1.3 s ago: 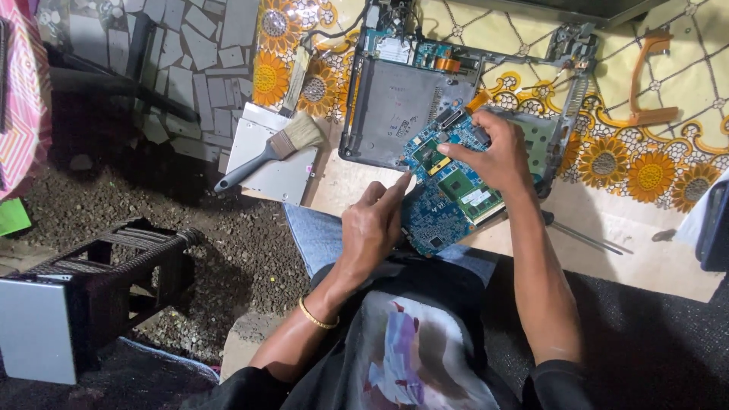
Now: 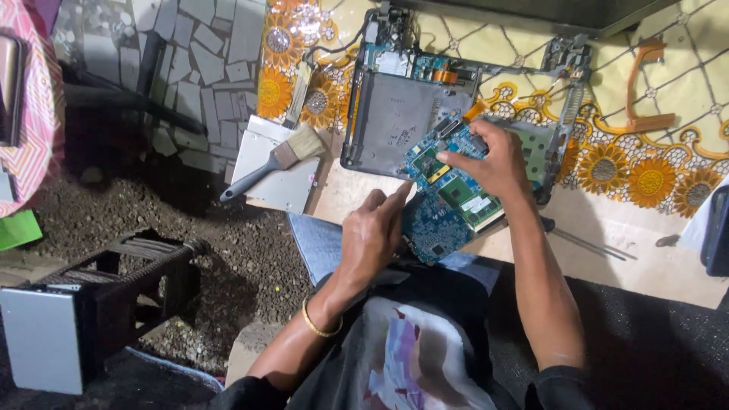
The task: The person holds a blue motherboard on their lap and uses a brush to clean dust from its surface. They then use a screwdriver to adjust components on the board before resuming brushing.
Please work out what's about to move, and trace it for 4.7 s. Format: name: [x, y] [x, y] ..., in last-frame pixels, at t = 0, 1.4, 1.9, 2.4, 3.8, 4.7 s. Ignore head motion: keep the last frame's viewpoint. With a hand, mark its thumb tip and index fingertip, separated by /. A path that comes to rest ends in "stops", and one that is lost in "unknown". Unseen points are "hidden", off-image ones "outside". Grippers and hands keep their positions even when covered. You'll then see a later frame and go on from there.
small green screwdriver: hidden hidden hidden [406, 185] [389, 185] [387, 193]
left hand: [394, 207]/[410, 183] [400, 207]/[413, 184] [395, 211]/[411, 187] [390, 211]/[404, 188] [381, 185]/[397, 178] [375, 196]/[391, 185]

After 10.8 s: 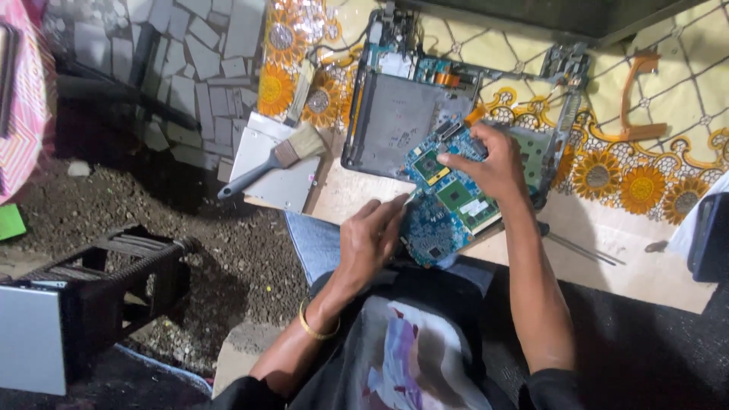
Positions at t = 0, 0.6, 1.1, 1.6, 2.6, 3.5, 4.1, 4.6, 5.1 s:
blue laptop motherboard: [449, 195] [464, 206] [459, 226] [461, 223] [456, 227] [460, 224] stops
small green screwdriver: [409, 197] [354, 233] [405, 239] [471, 246] [473, 241] [474, 239] stops
left hand: [399, 214]/[408, 198] [357, 245]/[361, 221] [438, 270]/[457, 237] [438, 271]/[464, 245] [440, 273]/[462, 246] [443, 273]/[462, 244] [443, 272]/[463, 242] [451, 273]/[467, 243] [449, 270]/[469, 243]
right hand: [439, 152]/[481, 154] [484, 172]/[503, 166] [505, 216]/[517, 219] [513, 228]/[521, 226] [508, 232]/[531, 209] [503, 224]/[524, 208] [507, 223]/[528, 208] [515, 224]/[546, 206] [505, 224]/[538, 205]

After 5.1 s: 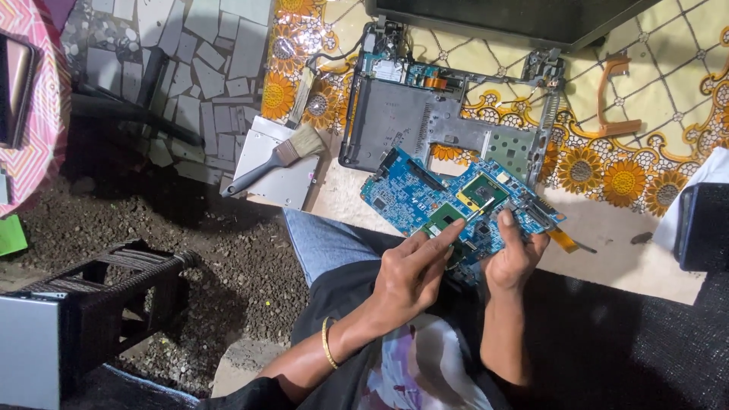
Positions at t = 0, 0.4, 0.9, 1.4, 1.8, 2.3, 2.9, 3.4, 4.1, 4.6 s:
right hand: [494, 211]/[524, 192] [502, 211]/[533, 196] [501, 212]/[531, 189] [498, 213]/[526, 197] [500, 210]/[519, 202] [496, 206]/[516, 196] [496, 212]/[515, 195] [491, 213]/[509, 197] [502, 210]/[517, 205] [510, 211]/[522, 199]

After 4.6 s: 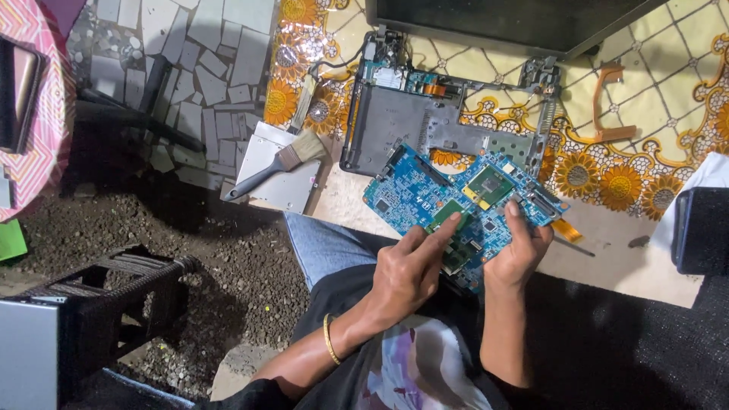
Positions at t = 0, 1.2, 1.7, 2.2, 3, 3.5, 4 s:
blue laptop motherboard: [458, 211] [457, 211] [453, 211] [455, 211] [511, 211] [469, 225] [435, 228]
small green screwdriver: [465, 213] [461, 214] [462, 220] [467, 222] [337, 206] [340, 188] [340, 188]
paintbrush with grey handle: [281, 162] [281, 162] [281, 162] [281, 162] [281, 162] [279, 168] [355, 209]
left hand: [434, 242]/[456, 215] [442, 246]/[453, 210] [437, 247]/[450, 213] [442, 248]/[455, 215] [345, 211]/[328, 190] [272, 190]/[264, 171] [347, 240]/[352, 217]
right hand: [508, 213]/[520, 202] [508, 211]/[516, 204] [504, 213]/[511, 207] [506, 209]/[514, 204] [570, 215]/[572, 212] [523, 213]/[533, 209] [481, 227]/[489, 221]

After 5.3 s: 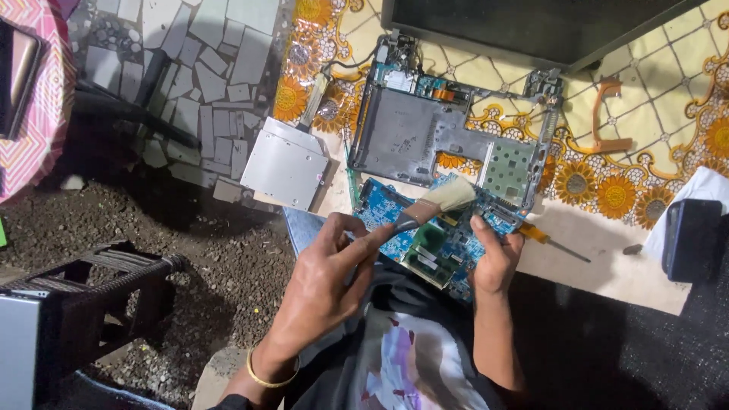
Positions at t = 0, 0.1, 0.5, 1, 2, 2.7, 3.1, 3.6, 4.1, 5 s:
paintbrush with grey handle: [410, 219] [419, 228] [396, 238] [435, 244] [449, 246] [459, 245] [451, 273] [364, 241] stops
left hand: [372, 256]/[394, 221] [367, 282]/[407, 238] [335, 262]/[340, 244] [404, 277]/[411, 271] [422, 327]/[410, 315] [434, 329]/[436, 297] [427, 314]/[435, 310] [370, 209]/[362, 201] [385, 240]/[374, 252] [380, 237]/[373, 251]
right hand: [476, 222]/[479, 210] [480, 222]/[483, 208] [477, 218]/[491, 198] [472, 220]/[486, 198] [488, 220]/[486, 211] [486, 215]/[494, 208] [496, 218]/[497, 213] [503, 221]/[506, 212] [471, 186]/[502, 193] [462, 192]/[501, 200]

